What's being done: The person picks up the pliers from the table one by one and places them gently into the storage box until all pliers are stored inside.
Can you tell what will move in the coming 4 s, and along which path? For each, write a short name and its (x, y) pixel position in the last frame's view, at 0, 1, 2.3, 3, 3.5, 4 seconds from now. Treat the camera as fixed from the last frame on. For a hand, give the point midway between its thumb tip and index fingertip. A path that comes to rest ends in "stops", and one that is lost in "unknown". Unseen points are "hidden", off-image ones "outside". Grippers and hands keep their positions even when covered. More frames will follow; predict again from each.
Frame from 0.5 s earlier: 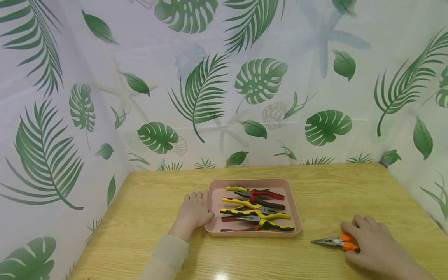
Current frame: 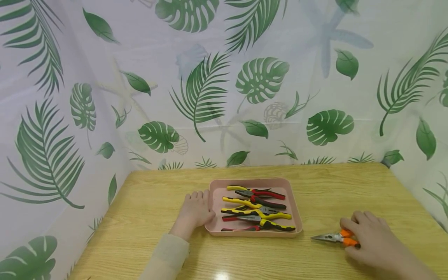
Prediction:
orange-handled needle-nose pliers: (344, 238) (338, 229) (332, 219) (324, 216) (318, 216) (310, 213)
right hand: (338, 231) (334, 224) (329, 213) (322, 210) (317, 210) (309, 208)

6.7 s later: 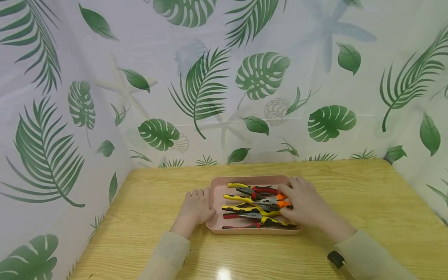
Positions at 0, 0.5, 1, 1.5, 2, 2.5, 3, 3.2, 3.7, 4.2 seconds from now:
orange-handled needle-nose pliers: (279, 201) (273, 201) (268, 200) (265, 200) (262, 200) stops
right hand: (282, 195) (277, 195) (274, 195) (271, 195) (269, 196) (268, 196) (269, 196) (272, 195) (280, 191) (288, 189)

